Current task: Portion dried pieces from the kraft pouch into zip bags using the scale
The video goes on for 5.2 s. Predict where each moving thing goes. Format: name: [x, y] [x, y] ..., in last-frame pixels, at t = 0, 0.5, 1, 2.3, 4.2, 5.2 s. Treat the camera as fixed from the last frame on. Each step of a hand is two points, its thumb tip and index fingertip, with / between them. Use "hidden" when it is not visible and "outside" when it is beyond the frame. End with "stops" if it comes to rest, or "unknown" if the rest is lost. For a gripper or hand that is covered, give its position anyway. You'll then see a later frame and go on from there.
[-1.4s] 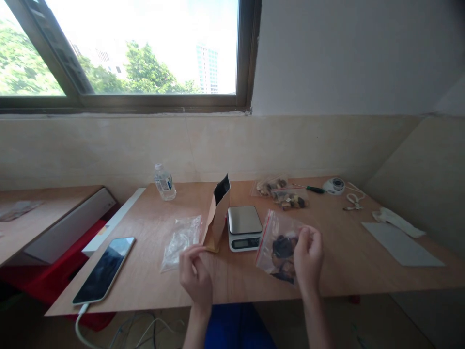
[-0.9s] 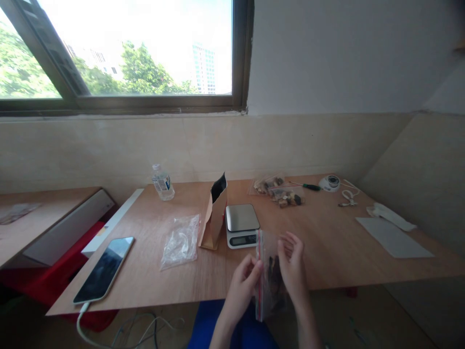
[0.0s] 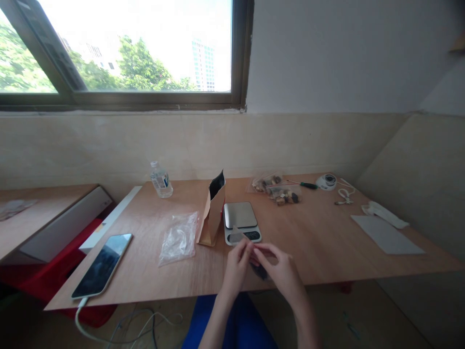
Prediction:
clear zip bag with red seal: [252, 255] [252, 255] [249, 251] [250, 251] [239, 223] [236, 233]
left hand: [254, 245]/[255, 254] [254, 245]/[255, 257] [253, 247]/[254, 258] [250, 243]/[249, 255] [244, 241]/[232, 225] [239, 244]/[237, 235]
right hand: [257, 249]/[252, 249] [257, 251]/[253, 250] [258, 250]/[252, 251] [253, 247]/[251, 253] [258, 218]/[254, 217] [238, 234]/[229, 222]

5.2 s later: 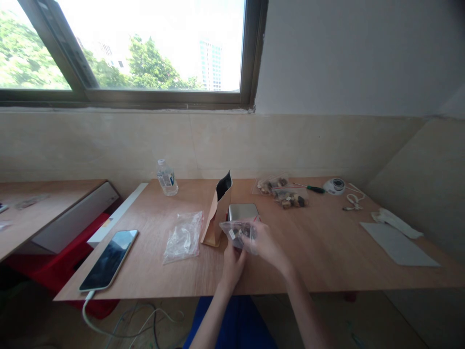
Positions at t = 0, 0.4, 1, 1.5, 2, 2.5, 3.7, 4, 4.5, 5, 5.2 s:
clear zip bag with red seal: [240, 235] [231, 226] [233, 228] [234, 229] [235, 230] [232, 229] [241, 232] [241, 231] [236, 227] stops
tan dried pieces: hidden [250, 221] [222, 191] [224, 193] [227, 195] hidden hidden hidden hidden hidden hidden
dark dried pieces: hidden hidden hidden hidden hidden hidden hidden hidden hidden [247, 222] [257, 220]
left hand: [244, 246]/[242, 236] [237, 240]/[229, 227] [237, 241]/[229, 229] [237, 241]/[231, 229] [238, 242]/[229, 228] [238, 240]/[230, 228] [239, 243]/[238, 234] [240, 244]/[238, 232] [239, 240]/[235, 229] stops
right hand: [244, 236]/[235, 224] [253, 225]/[249, 212] [227, 190]/[218, 182] [230, 192]/[219, 193] [234, 189]/[225, 193] [226, 192]/[223, 194] [239, 240]/[233, 225] [242, 235]/[237, 226] [244, 224]/[238, 217] [244, 222]/[240, 220] [255, 214]/[251, 212]

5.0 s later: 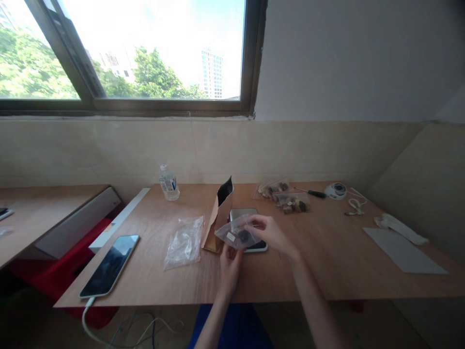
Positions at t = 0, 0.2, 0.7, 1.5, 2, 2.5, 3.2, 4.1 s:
dark dried pieces: [248, 227] [258, 225] [236, 182] hidden hidden hidden hidden hidden
right hand: [245, 227]/[241, 225] [255, 219]/[252, 217] [246, 177]/[242, 174] [242, 191]/[235, 189] [251, 240]/[239, 232] [245, 232]/[237, 220] [247, 237]/[245, 233] [251, 199]/[247, 199]

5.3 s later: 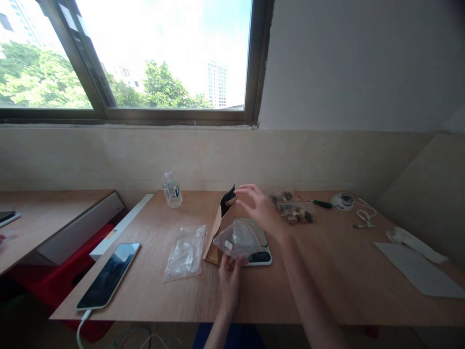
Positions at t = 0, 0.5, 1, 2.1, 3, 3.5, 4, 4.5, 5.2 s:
clear zip bag with red seal: [237, 240] [242, 242] [261, 248] [188, 251] stops
clear zip bag with red seal: [299, 214] [299, 214] [299, 214] [299, 214] [300, 294] [292, 305] [259, 274] [255, 264] [275, 250]
left hand: [240, 257]/[237, 247] [243, 259]/[240, 251] [247, 260]/[246, 250] [178, 245]/[167, 236] [276, 302]/[280, 303] [278, 304]/[277, 316] [263, 270]/[263, 273] [262, 264]/[259, 277] [263, 268]/[269, 270]
right hand: [240, 200]/[237, 194] [253, 234]/[254, 229] [274, 231]/[273, 234] [295, 224]/[295, 222] [322, 267]/[325, 270] [307, 264]/[306, 263] [267, 278]/[263, 273] [265, 272]/[262, 279] [288, 229]/[286, 232]

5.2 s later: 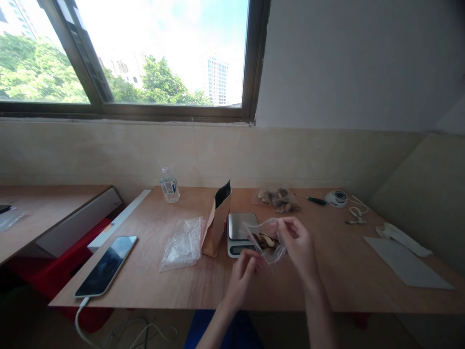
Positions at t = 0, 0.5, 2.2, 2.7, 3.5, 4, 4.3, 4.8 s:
clear zip bag with red seal: [266, 241] [239, 245] [233, 239] [234, 239] [234, 239] [226, 239] stops
dark dried pieces: hidden hidden [245, 208] [222, 196] hidden hidden hidden hidden
left hand: [254, 258]/[261, 260] [239, 248]/[239, 243] [231, 246]/[235, 247] [229, 245]/[234, 246] [230, 245]/[234, 242] [227, 246]/[230, 240] [228, 246]/[233, 246] [228, 245]/[233, 245]
right hand: [279, 221]/[277, 224] [249, 237]/[242, 239] [243, 212]/[246, 205] [225, 193]/[220, 192] [239, 195]/[230, 199] [232, 236]/[222, 230] [228, 240]/[223, 237] [231, 236]/[227, 233]

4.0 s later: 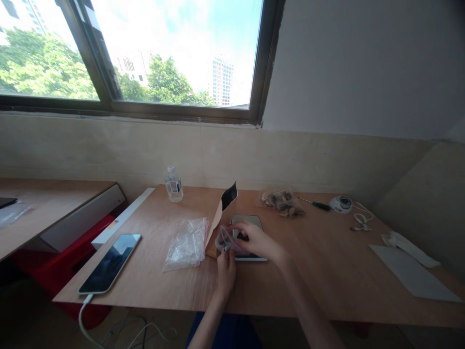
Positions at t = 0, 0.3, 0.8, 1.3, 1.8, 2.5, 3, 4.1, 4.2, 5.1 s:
dark dried pieces: hidden hidden [242, 233] [233, 189] hidden hidden hidden hidden hidden hidden
dark dried pieces: hidden hidden hidden [242, 236] [240, 239] [242, 240] [243, 243] [250, 241] stops
right hand: [238, 239]/[228, 232] [234, 242]/[228, 239] [237, 238]/[233, 235] [238, 191]/[233, 184] [247, 239]/[237, 239] [239, 244]/[236, 237] [242, 247]/[234, 239] [242, 244]/[239, 239] [244, 246]/[238, 240] [241, 252]/[235, 242]

